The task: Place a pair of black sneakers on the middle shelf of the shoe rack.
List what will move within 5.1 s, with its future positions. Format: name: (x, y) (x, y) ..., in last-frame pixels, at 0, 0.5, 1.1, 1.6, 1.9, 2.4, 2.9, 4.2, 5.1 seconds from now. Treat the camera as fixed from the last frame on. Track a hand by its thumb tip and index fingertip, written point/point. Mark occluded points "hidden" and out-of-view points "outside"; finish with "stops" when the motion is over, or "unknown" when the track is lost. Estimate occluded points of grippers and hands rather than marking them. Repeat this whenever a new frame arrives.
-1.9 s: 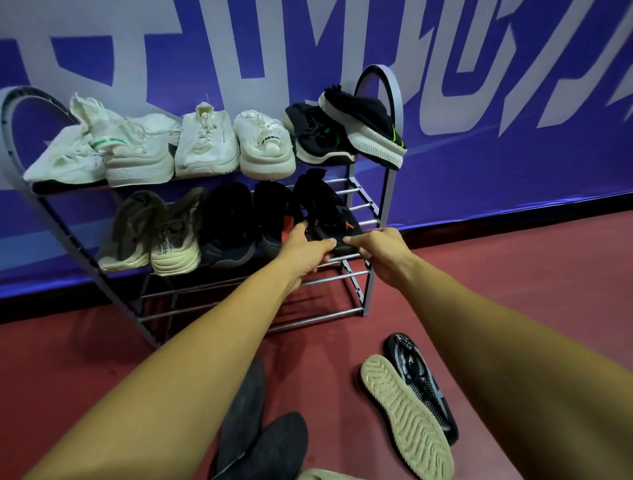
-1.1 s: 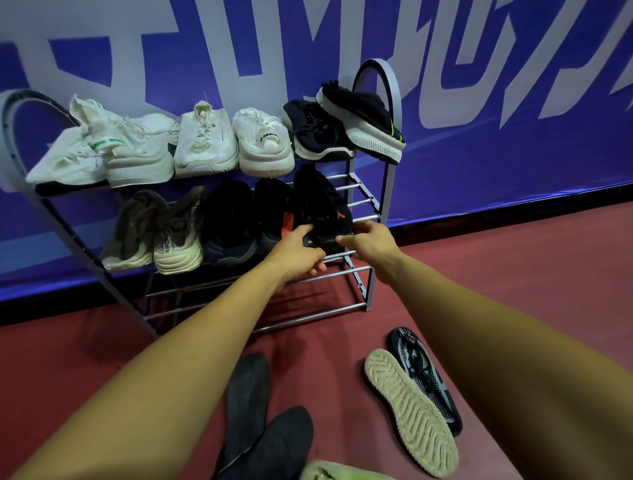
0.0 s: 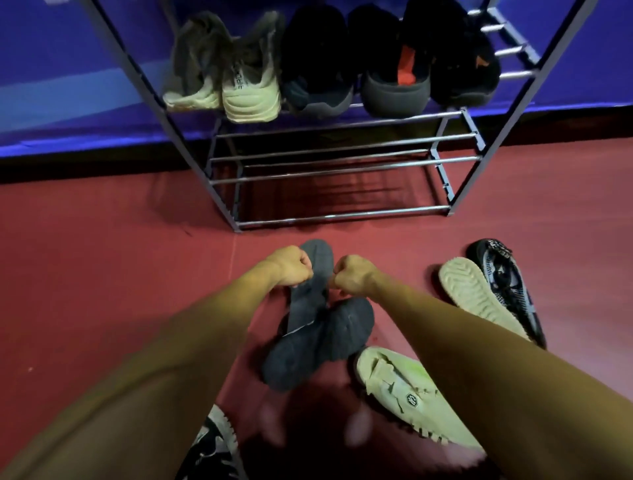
black sneaker with grey sole: (311, 285) (309, 282) (328, 256) (407, 195) (433, 169) (474, 105) (444, 88) (518, 34) (516, 39)
left hand: (306, 275)/(309, 276) (297, 300)/(292, 304) (314, 272)/(309, 250) (412, 216)/(378, 189) (418, 152)/(428, 143) (451, 140)/(457, 123) (427, 114)/(416, 90) (550, 84)/(519, 35) (496, 102)/(487, 92)
right hand: (327, 284)/(333, 287) (315, 290)/(327, 284) (333, 257)/(338, 262) (408, 160)/(426, 190) (449, 110)/(449, 154) (549, 5)/(464, 102) (519, 47)/(498, 83) (553, 104)/(560, 38) (517, 113)/(527, 124)

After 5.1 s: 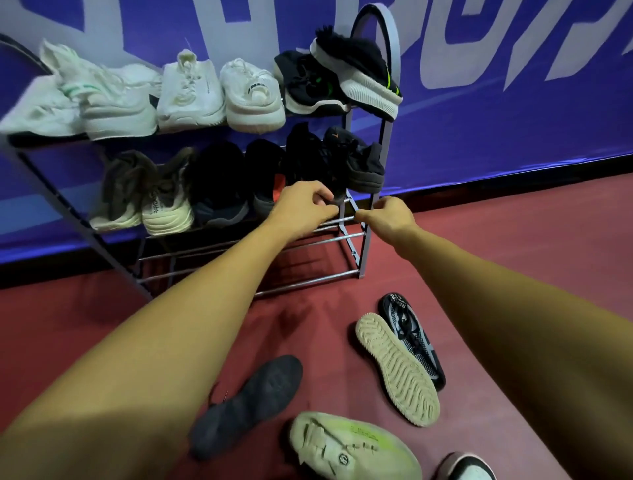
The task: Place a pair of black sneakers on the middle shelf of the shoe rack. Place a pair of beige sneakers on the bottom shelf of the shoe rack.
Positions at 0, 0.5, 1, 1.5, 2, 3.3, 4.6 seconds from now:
beige sneaker with green streak: (354, 448) (354, 448) (353, 460) (347, 455) (320, 374) (179, 270) (161, 256)
left hand: (336, 210)/(332, 202) (298, 357)/(293, 343) (318, 435)/(312, 415) (307, 428)/(308, 412) (270, 347)/(279, 319) (157, 287)/(164, 276) (161, 291)/(153, 271)
right hand: (355, 213)/(367, 217) (322, 348)/(340, 332) (323, 437)/(337, 428) (330, 421)/(328, 414) (309, 352)/(312, 347) (190, 266)/(200, 247) (170, 278)/(179, 251)

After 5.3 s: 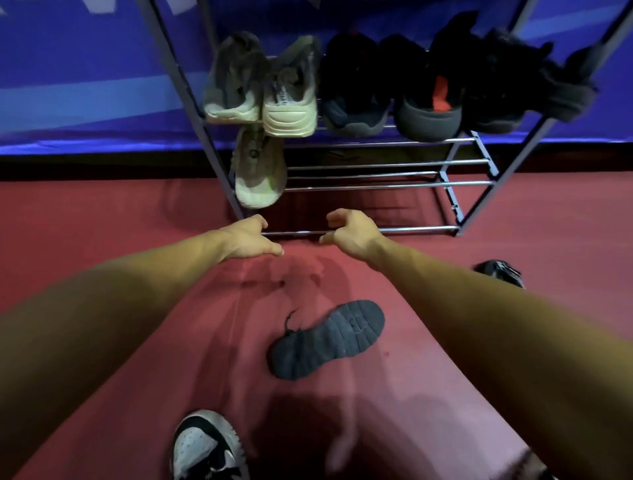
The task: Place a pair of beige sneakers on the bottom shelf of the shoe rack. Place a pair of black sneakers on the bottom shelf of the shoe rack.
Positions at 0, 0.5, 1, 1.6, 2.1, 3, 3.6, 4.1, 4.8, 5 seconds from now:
beige sneaker: (500, 362) (500, 362) (493, 340) (471, 302) (395, 229) (339, 201) (321, 178) (308, 171) stops
left hand: (287, 252)/(266, 227) (440, 316)/(428, 285) (482, 351)/(473, 348) (470, 318)/(469, 310) (364, 241)/(377, 229) (329, 201)/(321, 203) (317, 221)/(312, 189) (310, 204)/(299, 185) (318, 229)/(296, 203) (328, 279)/(315, 258)
right hand: (320, 242)/(328, 219) (466, 318)/(475, 301) (510, 321)/(516, 326) (490, 308)/(500, 298) (431, 241)/(430, 238) (376, 216)/(353, 199) (343, 227)/(330, 183) (320, 206)/(322, 172) (324, 228)/(337, 211) (344, 276)/(356, 258)

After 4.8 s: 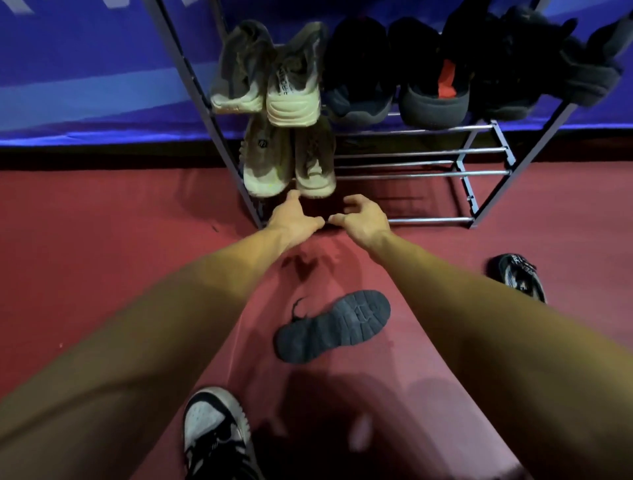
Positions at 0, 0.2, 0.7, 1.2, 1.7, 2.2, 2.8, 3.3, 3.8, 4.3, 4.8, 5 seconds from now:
black sneaker with white mesh pattern: (332, 326) (332, 326) (334, 322) (344, 321) (382, 242) (390, 231) (378, 197) (373, 183) (370, 175) (364, 171) (361, 170) (359, 169)
left hand: (322, 219)/(302, 193) (331, 269)/(320, 248) (337, 332)/(331, 308) (347, 323)/(337, 310) (420, 267)/(394, 255) (411, 228)/(390, 229) (372, 189)/(370, 191) (367, 184)/(351, 174) (368, 175)/(348, 177) (358, 177)/(358, 173) (353, 178)/(346, 170) (353, 185)/(341, 169)
right hand: (328, 218)/(342, 201) (347, 265)/(361, 249) (364, 339)/(385, 324) (365, 318)/(398, 307) (406, 204)/(427, 221) (395, 225)/(384, 248) (414, 195)/(400, 198) (406, 173)/(398, 172) (393, 199)/(380, 175) (381, 203)/(378, 170) (375, 202)/(372, 178) (372, 197)/(371, 183)

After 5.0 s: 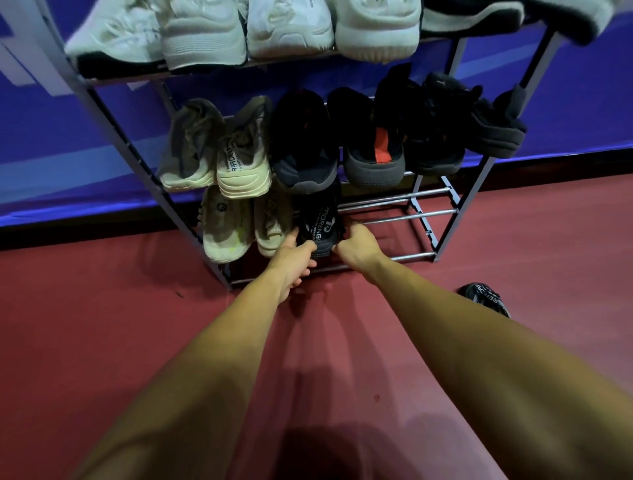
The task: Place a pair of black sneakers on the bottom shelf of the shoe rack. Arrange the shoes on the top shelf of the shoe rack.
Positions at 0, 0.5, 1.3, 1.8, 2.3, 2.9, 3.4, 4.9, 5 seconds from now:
black sneaker with white mesh pattern: (485, 299) (485, 299) (499, 341) (493, 341) (440, 321) (386, 247) (380, 228) (371, 222) (371, 222)
left hand: (313, 242)/(301, 226) (348, 277)/(342, 267) (511, 356)/(486, 349) (491, 356)/(472, 340) (431, 346)/(422, 334) (372, 267)/(362, 243) (375, 247)/(340, 223) (352, 226)/(341, 208) (335, 208)/(325, 190)
right hand: (334, 250)/(332, 235) (380, 270)/(387, 249) (540, 377)/(543, 359) (534, 385)/(522, 355) (476, 366)/(466, 331) (411, 295)/(406, 264) (402, 251)/(396, 226) (415, 233)/(406, 203) (415, 220)/(403, 191)

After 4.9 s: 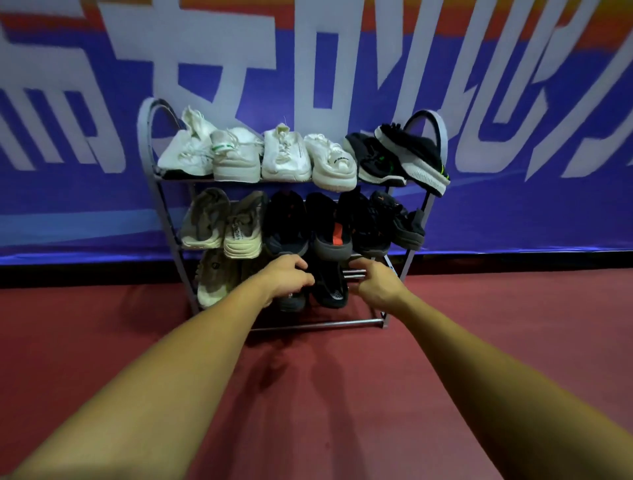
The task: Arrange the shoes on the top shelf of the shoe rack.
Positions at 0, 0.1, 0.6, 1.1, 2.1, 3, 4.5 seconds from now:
white sneaker with green accents: (236, 155) (236, 155) (236, 155) (238, 156) (265, 144) (278, 155) (239, 146)
left hand: (313, 283)/(308, 271) (303, 269)/(298, 257) (261, 225)/(244, 207) (235, 168)/(211, 149) (210, 139)/(220, 142) (250, 151)/(227, 170) (238, 163)/(227, 162)
right hand: (353, 290)/(349, 271) (351, 280)/(346, 262) (301, 222)/(299, 194) (255, 205)/(249, 196) (303, 130)/(293, 149) (301, 167)/(298, 176) (247, 148)/(265, 161)

